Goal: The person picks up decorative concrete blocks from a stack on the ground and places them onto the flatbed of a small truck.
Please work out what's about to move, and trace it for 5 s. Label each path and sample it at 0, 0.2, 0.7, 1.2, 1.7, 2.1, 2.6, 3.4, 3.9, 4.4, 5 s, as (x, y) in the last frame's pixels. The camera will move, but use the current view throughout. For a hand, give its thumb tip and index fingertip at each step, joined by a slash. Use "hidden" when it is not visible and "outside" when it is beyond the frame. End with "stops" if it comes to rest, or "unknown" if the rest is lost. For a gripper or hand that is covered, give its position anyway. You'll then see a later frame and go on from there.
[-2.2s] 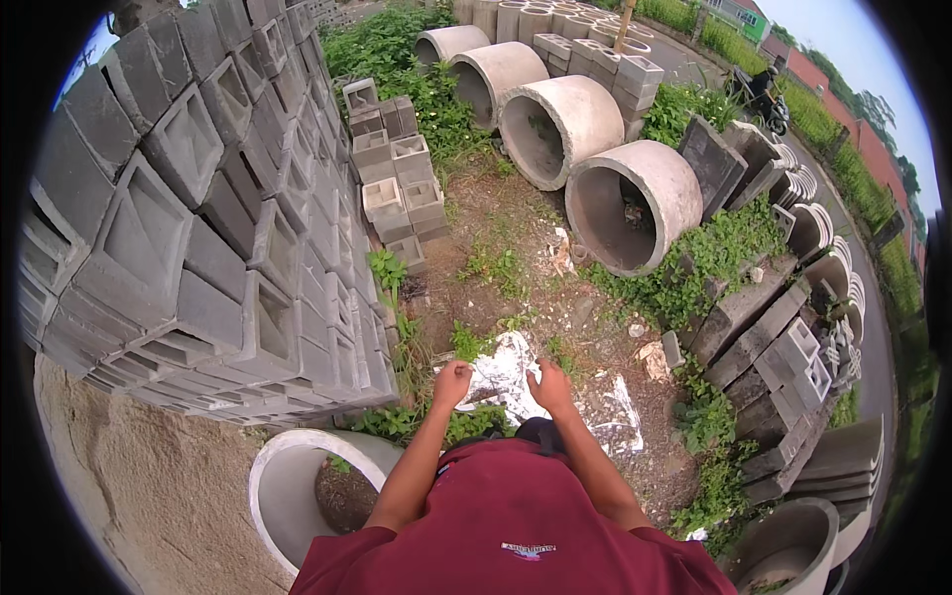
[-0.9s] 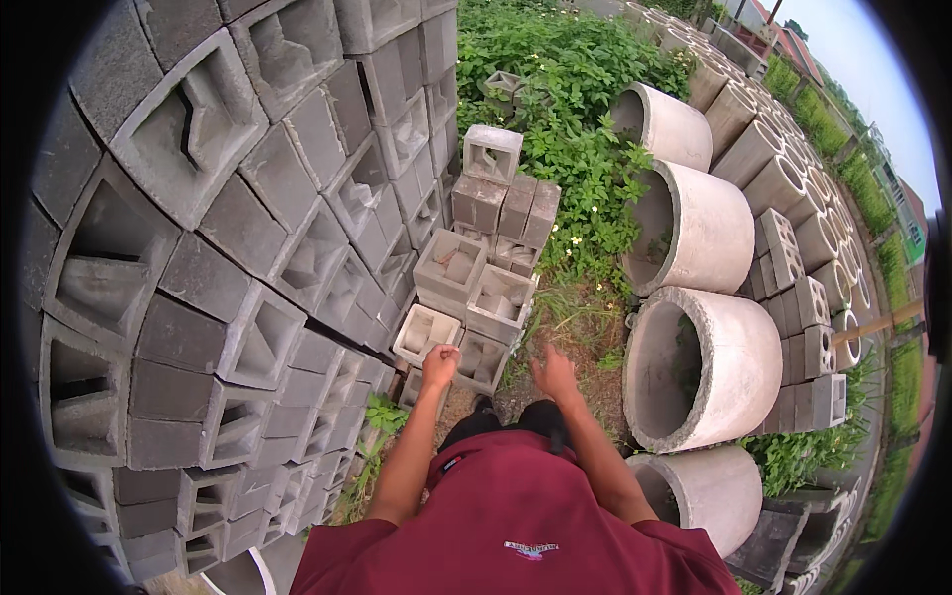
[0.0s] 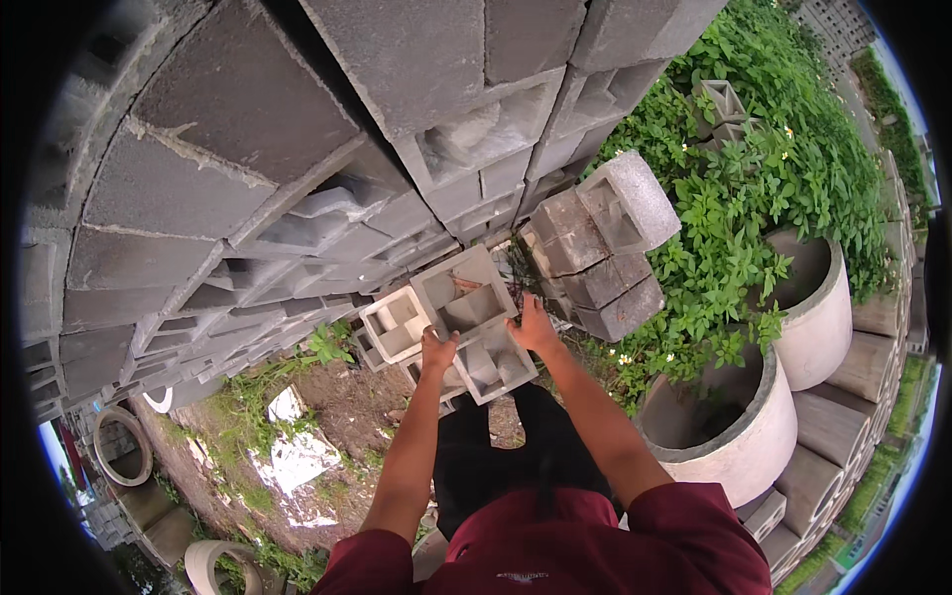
gray decorative concrete block with a brown scrap inside: (463, 295) (464, 295) (464, 292) (448, 372) (398, 518) (341, 579) (258, 567) (161, 500) (118, 441) (93, 402) (76, 363)
left hand: (456, 334)/(430, 325) (454, 321)/(424, 313) (451, 328)/(429, 305) (432, 410)/(419, 393) (402, 555)/(400, 537) outside/(356, 590) (272, 593)/(272, 579) (165, 520)/(168, 511) (117, 460)/(121, 453) (91, 419)/(95, 413) (74, 377)/(77, 373)
right hand: (506, 320)/(526, 291) (498, 304)/(521, 277) (496, 300)/(499, 279) (496, 370)/(489, 348) (400, 500)/(409, 480) (332, 573)/(329, 558) (239, 554)/(239, 543) (146, 487)/(154, 482) (108, 428)/(116, 425) (84, 391)/(90, 389) (70, 351)/(74, 352)

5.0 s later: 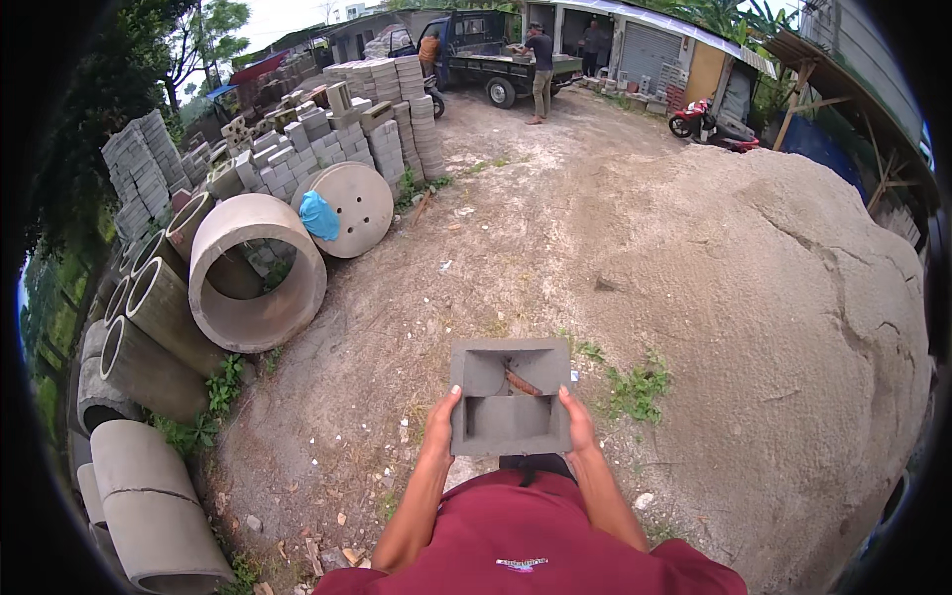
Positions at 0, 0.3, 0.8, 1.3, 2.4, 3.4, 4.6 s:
gray decorative concrete block with a brown scrap inside: (510, 396) (523, 285) (512, 188) (516, 142) (530, 103) (539, 87) (543, 84)
left hand: (456, 392)/(471, 396) (479, 275)/(491, 284) (484, 176)/(491, 186) (495, 134)/(501, 143) (517, 98)/(521, 104) (528, 83)/(531, 89) (537, 80)/(536, 85)
right hand: (565, 392)/(549, 389) (567, 281)/(557, 287) (542, 187)/(536, 198) (538, 139)/(534, 148) (544, 101)/(541, 107) (547, 85)/(548, 91) (550, 85)/(551, 87)

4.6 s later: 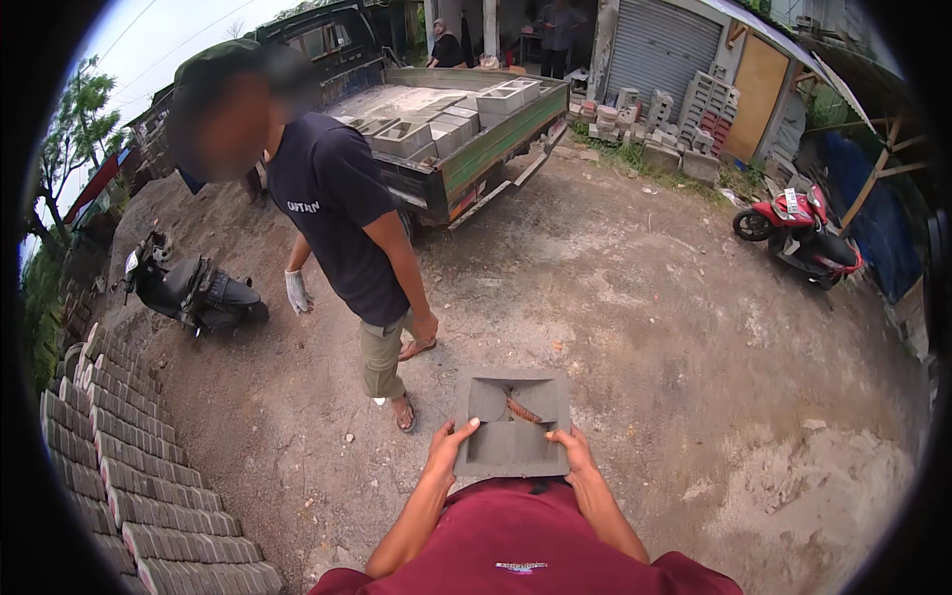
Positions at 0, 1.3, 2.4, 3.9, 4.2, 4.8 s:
gray decorative concrete block with a brown scrap inside: (512, 422) (497, 135) (438, 122) (428, 124) stops
left hand: (476, 424)/(471, 419) (485, 142)/(473, 143) (431, 131)/(414, 127) (425, 135)/(410, 133) (444, 142)/(432, 139) (509, 232)/(503, 241)
right hand: (551, 434)/(548, 419) (521, 141)/(516, 140) (454, 123)/(445, 123) (439, 121)/(439, 124) (458, 122)/(456, 117) (493, 209)/(491, 209)

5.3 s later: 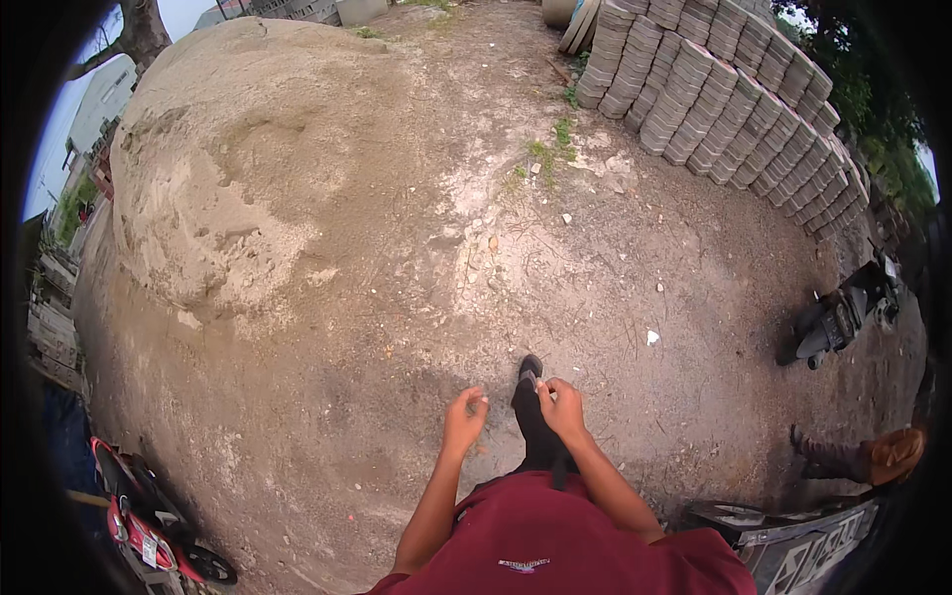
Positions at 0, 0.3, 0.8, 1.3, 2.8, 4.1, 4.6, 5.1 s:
left hand: (485, 399)/(479, 388) (473, 283)/(468, 276) (438, 146)/(435, 148) (414, 76)/(412, 80) (445, 1)/(443, 5) outside outside outside
right hand: (542, 383)/(547, 392) (524, 265)/(529, 271) (474, 138)/(479, 140) (453, 72)/(457, 76) outside outside stops

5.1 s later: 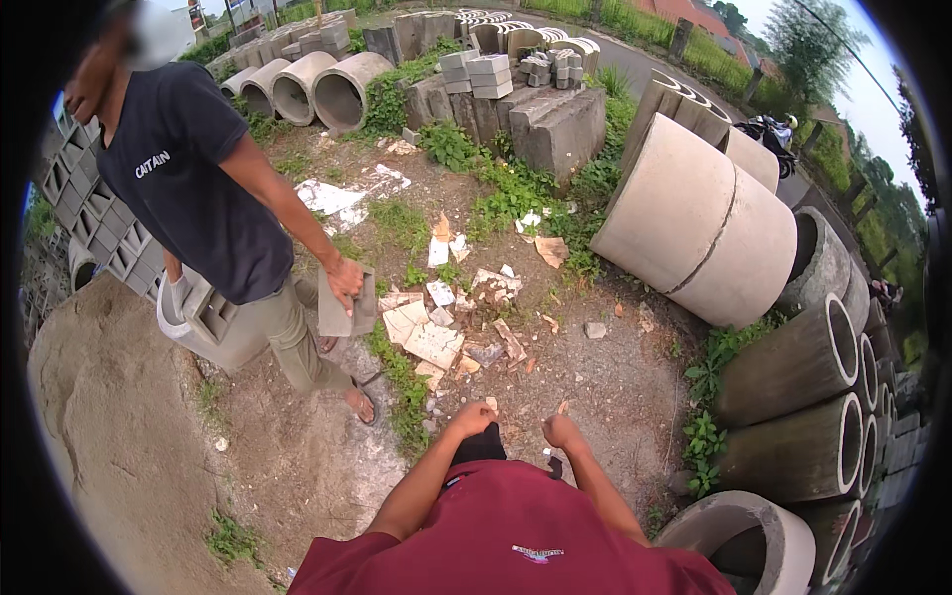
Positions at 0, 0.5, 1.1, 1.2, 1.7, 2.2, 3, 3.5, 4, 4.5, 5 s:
left hand: (495, 415)/(490, 416) (439, 309)/(430, 313) (386, 172)/(379, 176) (378, 167)/(373, 173) (320, 131)/(317, 139) (291, 119)/(288, 125) (256, 108)/(256, 113) (245, 116)/(246, 121) (235, 123)/(236, 126) (231, 136)/(233, 141) (238, 143)/(237, 153)
right hand: (537, 429)/(543, 429) (469, 284)/(475, 280) (411, 158)/(412, 157) (402, 155)/(404, 154) (340, 120)/(343, 118) (303, 102)/(304, 101) (270, 101)/(273, 102) (251, 106)/(252, 108) (236, 114)/(234, 117) (232, 128)/(229, 132) (230, 141)/(227, 148)

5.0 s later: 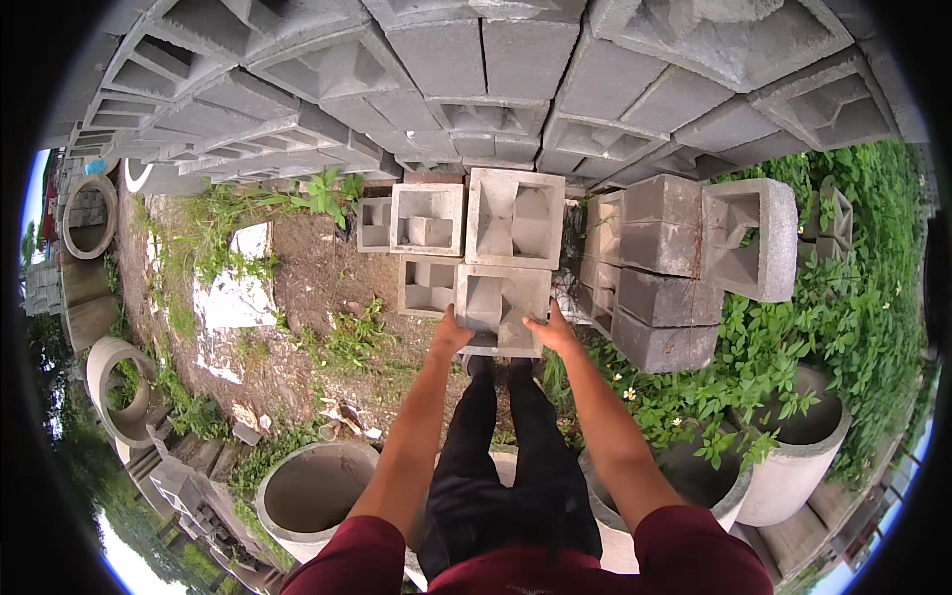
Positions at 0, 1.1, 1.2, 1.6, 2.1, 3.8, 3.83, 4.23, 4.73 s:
light gray decorative concrete block: (503, 309) (408, 436) (359, 457) (249, 494) (176, 456) (72, 230) (71, 226) (71, 187) (75, 149)
left hand: (477, 329)/(452, 300) (401, 490)/(364, 440) (371, 507)/(333, 458) (278, 527)/(258, 501) (198, 489)/(190, 473) (68, 248)/(75, 245) (68, 244)/(75, 240) (67, 204)/(74, 201) (68, 163)/(74, 163)
right hand: (528, 320)/(554, 297) (457, 428)/(462, 377) (396, 453)/(402, 393) (245, 484)/(254, 454) (158, 424)/(175, 412) (69, 215)/(80, 208) (69, 210)/(79, 204) (69, 174)/(79, 168) (76, 138)/(84, 133)

